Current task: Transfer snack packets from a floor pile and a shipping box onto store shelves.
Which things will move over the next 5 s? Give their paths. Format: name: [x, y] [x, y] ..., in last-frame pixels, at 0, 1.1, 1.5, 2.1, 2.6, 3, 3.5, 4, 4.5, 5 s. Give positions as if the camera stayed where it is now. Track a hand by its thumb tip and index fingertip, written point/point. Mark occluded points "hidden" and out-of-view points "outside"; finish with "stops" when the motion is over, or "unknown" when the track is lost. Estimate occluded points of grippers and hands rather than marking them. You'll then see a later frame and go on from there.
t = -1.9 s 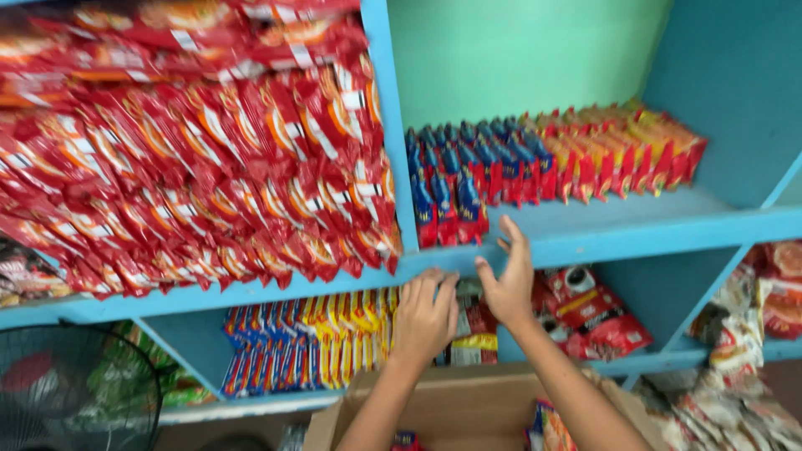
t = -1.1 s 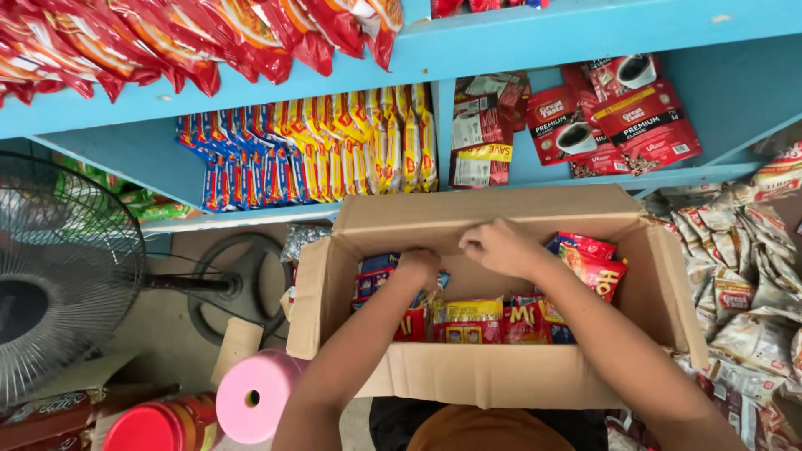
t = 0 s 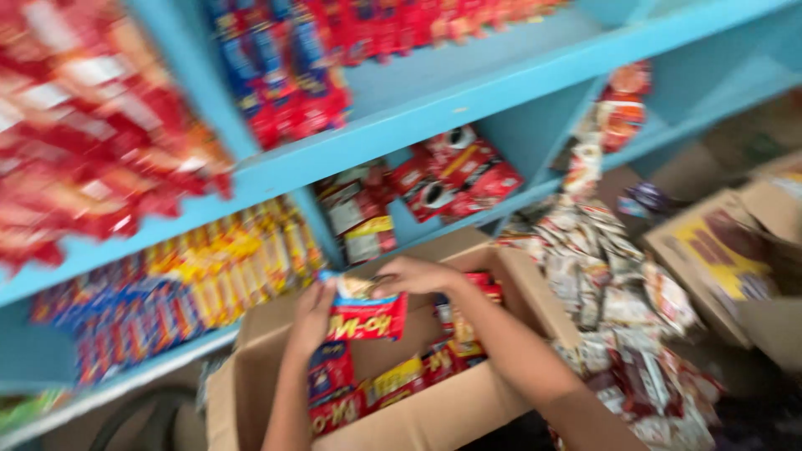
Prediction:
red and blue Ho-Mi noodle packet: [366, 311] [386, 297] [369, 251] [347, 257] [371, 248] [407, 57] [343, 44] [347, 44] [352, 37] [353, 38]
left hand: [330, 282]/[335, 285] [349, 274]/[342, 271] [330, 280]/[345, 255] [340, 267]/[353, 250] [367, 298]/[347, 245] [394, 128]/[372, 64] [348, 88]/[321, 25] [344, 95]/[312, 3] [351, 90]/[316, 14] [332, 82]/[318, 23]
right hand: [375, 296]/[382, 295] [394, 293]/[395, 290] [386, 261]/[372, 243] [369, 302]/[340, 253] [376, 269]/[401, 214] [387, 90]/[438, 33] [362, 82]/[364, 12] [357, 92]/[360, 30] [354, 92]/outside [365, 100]/outside

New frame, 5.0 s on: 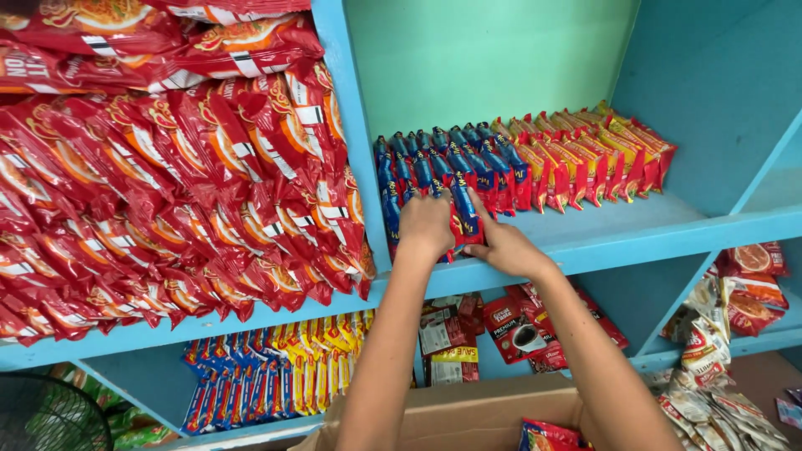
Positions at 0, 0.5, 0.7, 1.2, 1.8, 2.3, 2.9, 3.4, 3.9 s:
red and blue Ho-Mi noodle packet: outside outside outside outside outside [460, 404] [446, 381] [458, 384] [462, 396]
left hand: [444, 236]/[442, 198] [439, 325]/[441, 310] [418, 446]/[420, 439] outside outside/[429, 450] [425, 406]/[424, 366] [444, 408]/[440, 390] [459, 418]/[460, 404] [465, 420]/[461, 404]
right hand: [466, 252]/[475, 184] [473, 295]/[480, 271] [446, 413]/[440, 410] outside outside/[425, 424] [477, 358]/[468, 369] [484, 357]/[472, 366] [490, 354]/[491, 358] [491, 353]/[493, 370]

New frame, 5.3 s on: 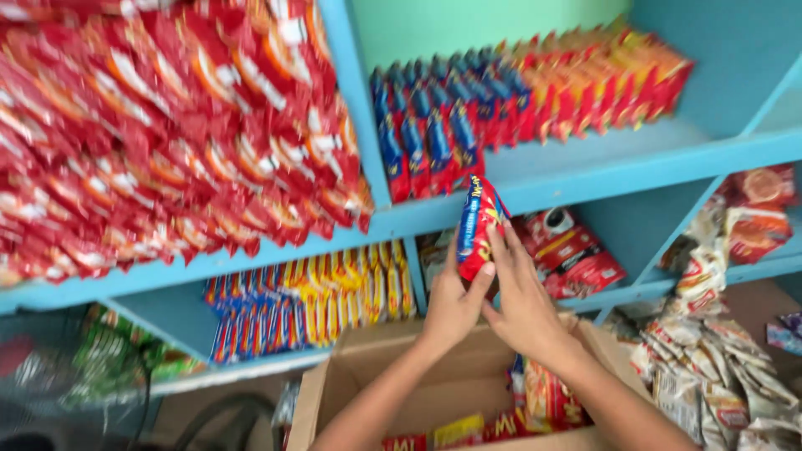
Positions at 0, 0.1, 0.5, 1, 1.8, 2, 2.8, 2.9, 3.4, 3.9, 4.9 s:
red and blue Ho-Mi noodle packet: [479, 228] [496, 205] [509, 164] [471, 162] [481, 150] stops
red and blue Ho-Mi noodle packet: hidden hidden hidden hidden hidden hidden hidden hidden hidden [478, 351] [463, 334]
red Ho-Mi packet with yellow back panel: [459, 432] [459, 432] [459, 432] [459, 432] [459, 432] [459, 432] [459, 432] [440, 443] [438, 420] stops
left hand: [490, 265]/[462, 224] [504, 256]/[475, 206] [508, 191]/[494, 152] [464, 204]/[453, 132] [443, 221]/[443, 186] [452, 321]/[455, 312] outside outside [464, 409]/[460, 391] [444, 338]/[475, 366] [455, 336]/[452, 324]
right hand: [481, 299]/[497, 225] [488, 262]/[515, 197] [502, 191]/[504, 130] [478, 191]/[464, 126] [485, 205]/[500, 168] [467, 299]/[463, 287] outside/[487, 441] outside/[485, 447] [502, 443]/[501, 441] [484, 317]/[479, 309] [472, 312]/[471, 314]

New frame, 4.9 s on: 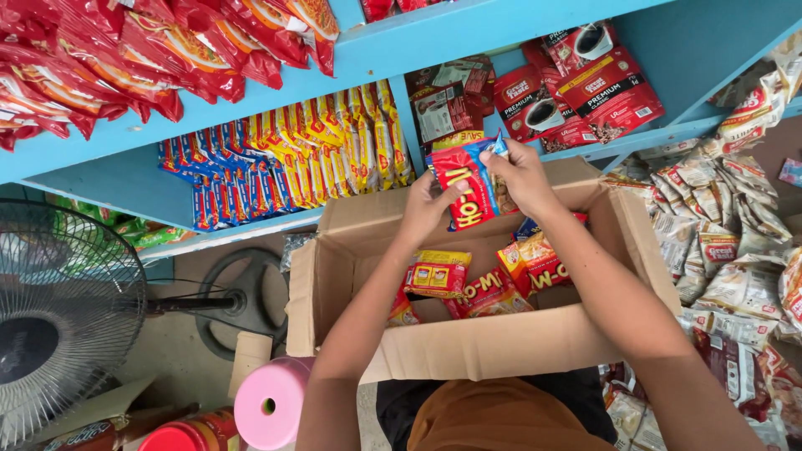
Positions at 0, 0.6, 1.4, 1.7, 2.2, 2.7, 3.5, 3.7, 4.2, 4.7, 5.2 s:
red and blue Ho-Mi noodle packet: [471, 183] [466, 193] [610, 11] outside outside outside outside stops
red and blue Ho-Mi noodle packet: [529, 229] [529, 229] [529, 229] [529, 229] [529, 229] [529, 229] [529, 229] [534, 225] [533, 248] [504, 202] [503, 197]
left hand: [463, 185]/[459, 172] [443, 169]/[447, 171] [552, 63]/[553, 11] outside outside outside [499, 189]/[508, 171] [512, 226]/[517, 219] [494, 219]/[483, 231] [482, 208]/[482, 188] [492, 199]/[484, 176]
right hand: [485, 156]/[483, 158] [469, 178]/[467, 166] [564, 109]/[640, 12] outside outside outside [536, 170]/[530, 175] [543, 216]/[544, 215] [538, 248]/[544, 232] [556, 197]/[524, 163] [528, 172]/[523, 184]

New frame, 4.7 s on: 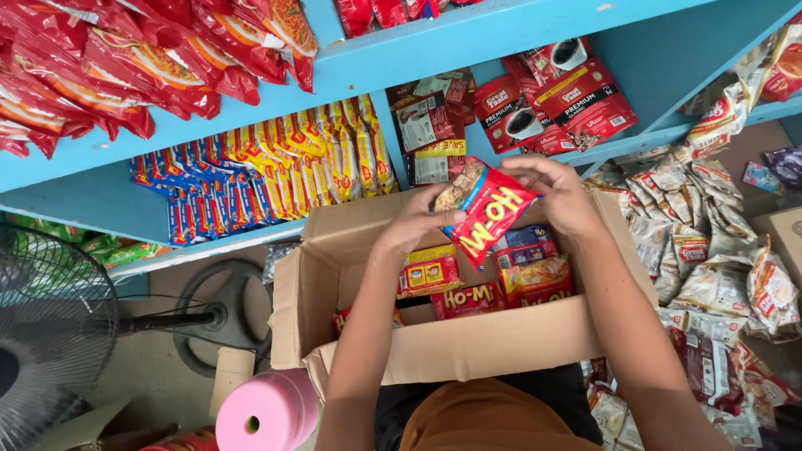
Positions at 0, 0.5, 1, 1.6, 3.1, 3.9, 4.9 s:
red and blue Ho-Mi noodle packet: [484, 209] [483, 202] [465, 181] [452, 180] outside outside outside
left hand: [462, 215]/[463, 193] [473, 205]/[464, 181] [429, 171]/[435, 184] [416, 165]/[426, 165] outside outside [493, 33]/outside
right hand: [534, 202]/[502, 170] [507, 177]/[502, 189] [512, 169]/[505, 175] [511, 164]/[503, 164] outside outside outside

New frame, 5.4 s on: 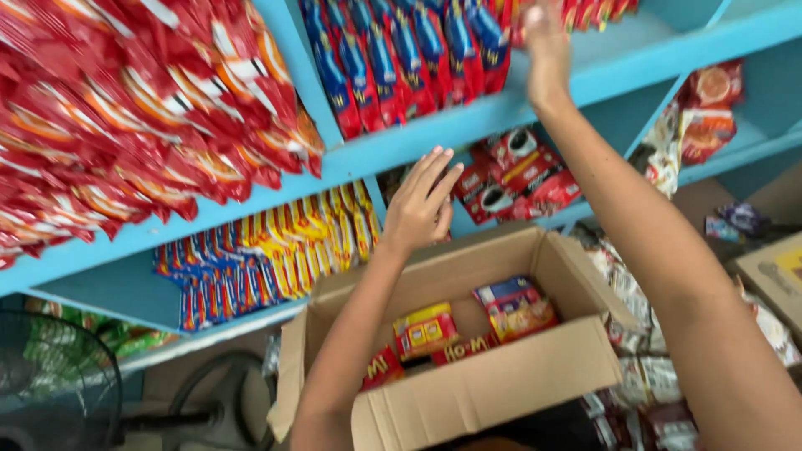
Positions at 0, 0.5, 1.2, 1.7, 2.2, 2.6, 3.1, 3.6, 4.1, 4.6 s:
red and blue Ho-Mi noodle packet: [506, 294] [497, 305] [473, 311] [478, 282] [486, 278] [499, 187] [533, 58] [501, 64] [510, 50] [508, 32]
left hand: [443, 195]/[458, 166] [487, 327]/[480, 319] [465, 264]/[480, 288] [475, 289]/[475, 277] [490, 304]/[491, 282] [491, 217]/[477, 190] [513, 60]/[495, 50] [492, 52]/[476, 31] [492, 40]/[483, 7] [501, 25]/outside
right hand: [537, 18]/outside [490, 293]/[489, 288] [510, 306]/[509, 299] [492, 265]/[482, 265] [494, 254]/[504, 258] [491, 273]/[494, 208] [513, 81]/[518, 29] [491, 85]/[492, 20] [521, 30]/[508, 17] [523, 9]/[497, 31]

